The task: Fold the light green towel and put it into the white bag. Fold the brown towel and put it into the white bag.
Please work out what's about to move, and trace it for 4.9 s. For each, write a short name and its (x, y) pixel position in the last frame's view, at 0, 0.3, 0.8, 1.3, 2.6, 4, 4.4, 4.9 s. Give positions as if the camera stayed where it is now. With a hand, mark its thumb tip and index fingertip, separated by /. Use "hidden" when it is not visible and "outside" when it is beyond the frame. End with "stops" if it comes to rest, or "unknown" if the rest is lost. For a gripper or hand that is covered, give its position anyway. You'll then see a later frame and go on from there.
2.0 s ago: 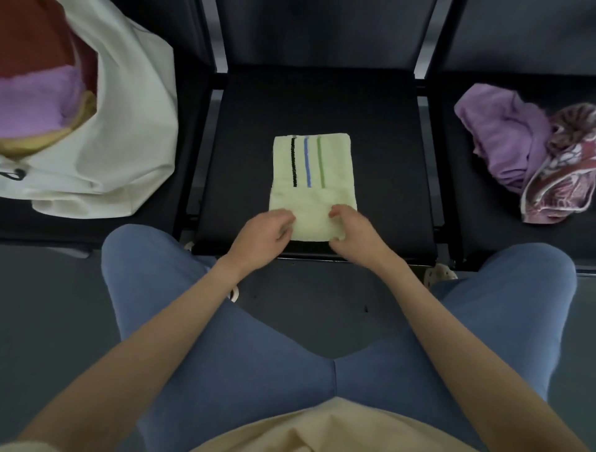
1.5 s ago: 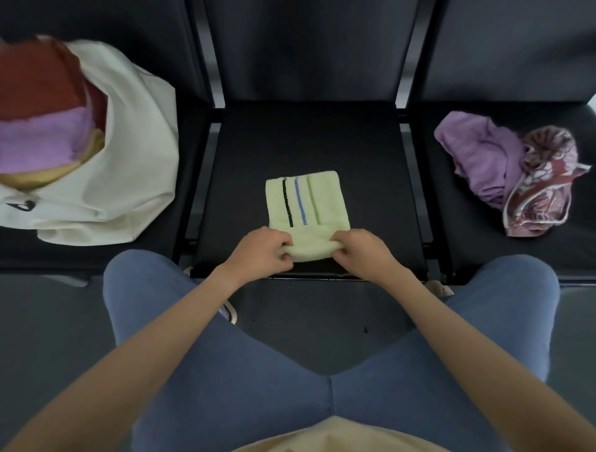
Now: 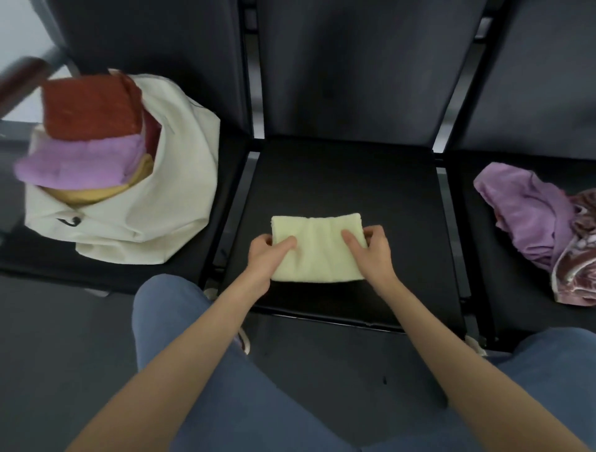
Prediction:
light green towel: (318, 248) (228, 188) (77, 128) (95, 146) hidden hidden (106, 148) (106, 148)
brown leaf-patterned towel: (576, 253) hidden hidden hidden outside (587, 270) (398, 255) (373, 261)
left hand: (294, 242)/(287, 242) (187, 183)/(183, 175) (21, 122)/(25, 131) (65, 144)/(41, 122) (489, 222)/(490, 203) (446, 206)/(463, 209) (332, 241)/(330, 237) (307, 246)/(318, 268)
right hand: (345, 229)/(359, 231) (265, 188)/(279, 167) (104, 132)/(100, 115) (117, 148)/(119, 131) (564, 258)/(586, 232) (518, 288)/(498, 297) (376, 275)/(374, 265) (357, 277)/(360, 281)

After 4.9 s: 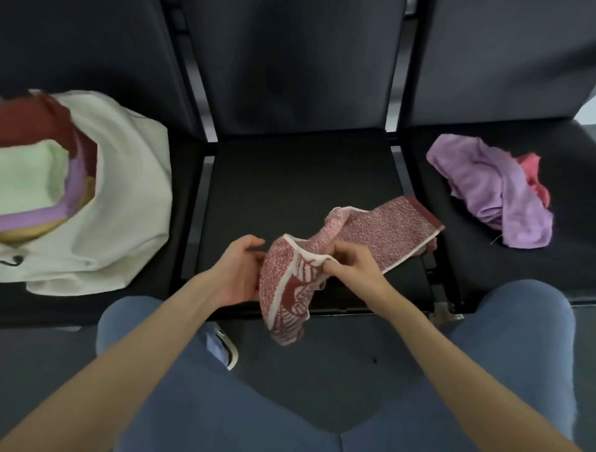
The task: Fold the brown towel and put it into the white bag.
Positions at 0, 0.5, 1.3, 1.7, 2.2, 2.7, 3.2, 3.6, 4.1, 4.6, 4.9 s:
brown leaf-patterned towel: (326, 252) (359, 279) (324, 271) (344, 270) (345, 269) (345, 270) (343, 267) (339, 271) (353, 273) (368, 248) (344, 223)
left hand: (269, 245)/(283, 265) (308, 243)/(306, 259) (247, 250)/(242, 237) (367, 205)/(360, 206) (384, 203)/(384, 199) (390, 219)/(393, 216) (357, 203)/(359, 198) (290, 250)/(284, 247) (246, 203)/(249, 206) (211, 152)/(231, 149) (197, 103)/(217, 105)
right hand: (320, 268)/(324, 271) (348, 276)/(349, 275) (359, 244)/(358, 248) (389, 239)/(394, 247) (397, 226)/(398, 227) (402, 221)/(409, 208) (401, 226)/(403, 221) (400, 229)/(402, 224) (458, 226)/(458, 216) (531, 151)/(534, 143) (492, 124)/(494, 119)

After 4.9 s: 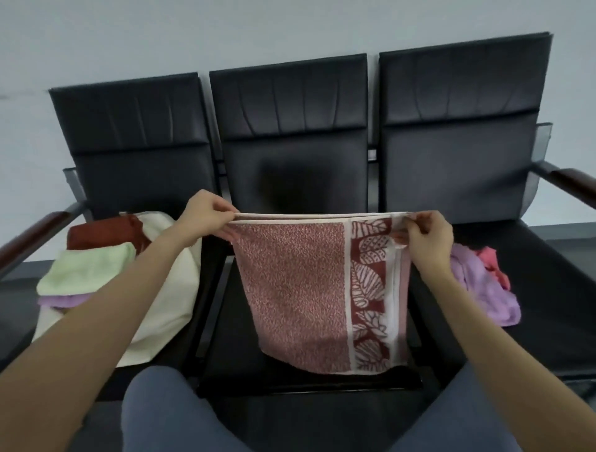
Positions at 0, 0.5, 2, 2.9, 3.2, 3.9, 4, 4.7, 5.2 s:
brown leaf-patterned towel: (322, 291) (307, 222) (297, 308) (301, 308) (309, 307) (296, 307) (294, 306) (295, 306) (294, 318)
left hand: (231, 218)/(241, 218) (219, 213)/(231, 211) (371, 355)/(372, 353) (366, 359)/(364, 360) (371, 359)/(367, 362) (290, 346)/(281, 343) (277, 348)/(268, 345) (258, 342)/(245, 341) (266, 359)/(255, 364)
right hand: (411, 225)/(410, 222) (391, 214)/(395, 210) (367, 273)/(367, 276) (365, 264)/(377, 265) (377, 257)/(379, 262) (305, 238)/(307, 237) (294, 243)/(295, 241) (318, 315)/(326, 308) (317, 355)/(330, 350)

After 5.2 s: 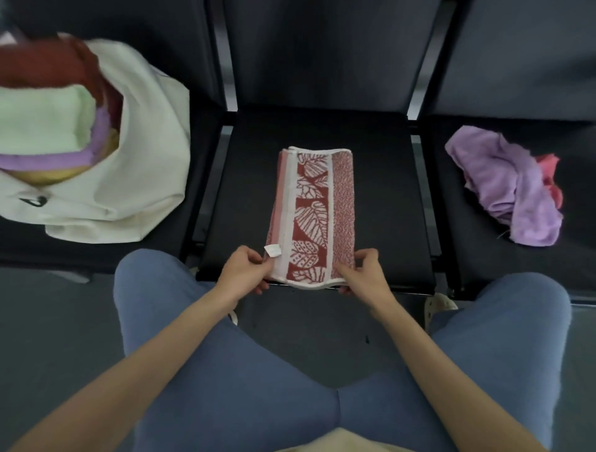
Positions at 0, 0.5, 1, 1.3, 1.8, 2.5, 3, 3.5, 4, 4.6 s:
brown leaf-patterned towel: (312, 217) (312, 206) (311, 203) (311, 202) (319, 246) (307, 242) (199, 187) outside (48, 63) outside
left hand: (275, 257)/(263, 261) (267, 221)/(278, 218) (290, 245)/(299, 217) (273, 249)/(283, 236) (282, 226)/(287, 226) (291, 240)/(270, 246) (163, 183)/(155, 181) outside (19, 66)/outside (76, 46)/(65, 34)
right hand: (334, 260)/(348, 255) (351, 224)/(342, 221) (329, 254)/(328, 221) (346, 246)/(328, 225) (353, 219)/(350, 222) (321, 221)/(338, 234) (223, 155)/(235, 163) (47, 50)/outside (78, 70)/(72, 52) (208, 70)/(218, 53)

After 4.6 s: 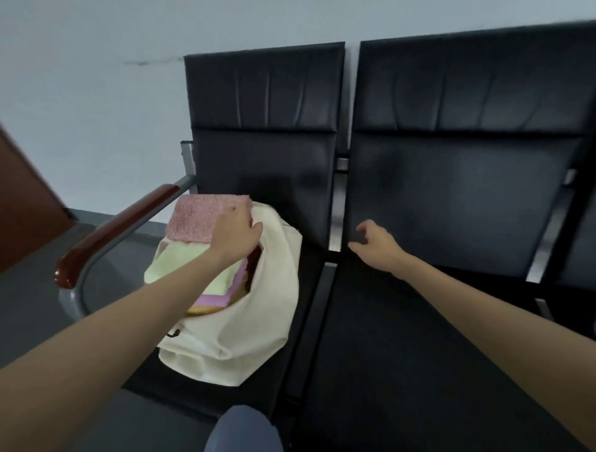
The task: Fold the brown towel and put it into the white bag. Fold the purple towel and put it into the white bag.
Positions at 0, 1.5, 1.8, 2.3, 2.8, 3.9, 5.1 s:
purple towel: hidden outside outside outside outside (456, 402) (503, 429)
left hand: (258, 220)/(251, 210) outside outside outside (505, 261)/(505, 254) (357, 359)/(345, 348) (468, 370)/(470, 366)
right hand: (349, 240)/(357, 225) outside outside outside outside (487, 422)/(470, 410) (536, 407)/(517, 398)

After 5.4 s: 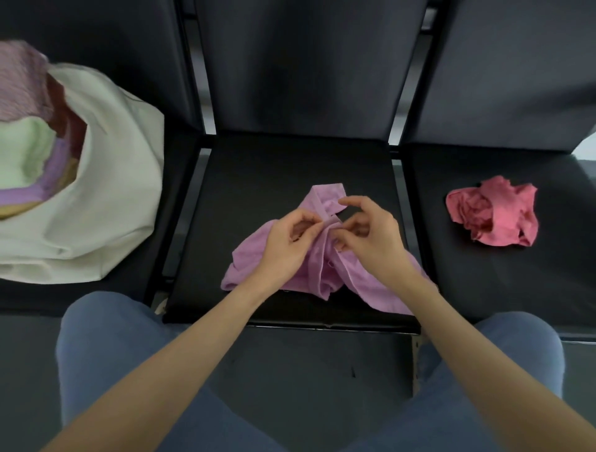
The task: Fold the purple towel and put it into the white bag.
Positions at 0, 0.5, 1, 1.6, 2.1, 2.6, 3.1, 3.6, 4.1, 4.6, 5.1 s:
purple towel: (321, 250) (333, 251) (356, 244) (372, 250) (356, 220) (332, 167) (325, 135) (305, 241) (300, 239) (301, 233) (302, 234)
left hand: (319, 226)/(323, 223) (293, 246)/(294, 236) (246, 258)/(247, 261) (262, 256)/(262, 246) (159, 56)/(165, 47) outside (179, 109)/(200, 103) (187, 299)/(199, 297) (356, 320)/(353, 302) (352, 296)/(338, 307) (362, 313)/(354, 323)
right hand: (334, 232)/(337, 207) (360, 223)/(359, 217) (429, 193)/(433, 184) (466, 188)/(469, 181) outside (527, 73)/(524, 75) (460, 150)/(466, 148) (371, 306)/(374, 307) (368, 320)/(369, 314) (379, 235)/(385, 239) (382, 204)/(389, 199)

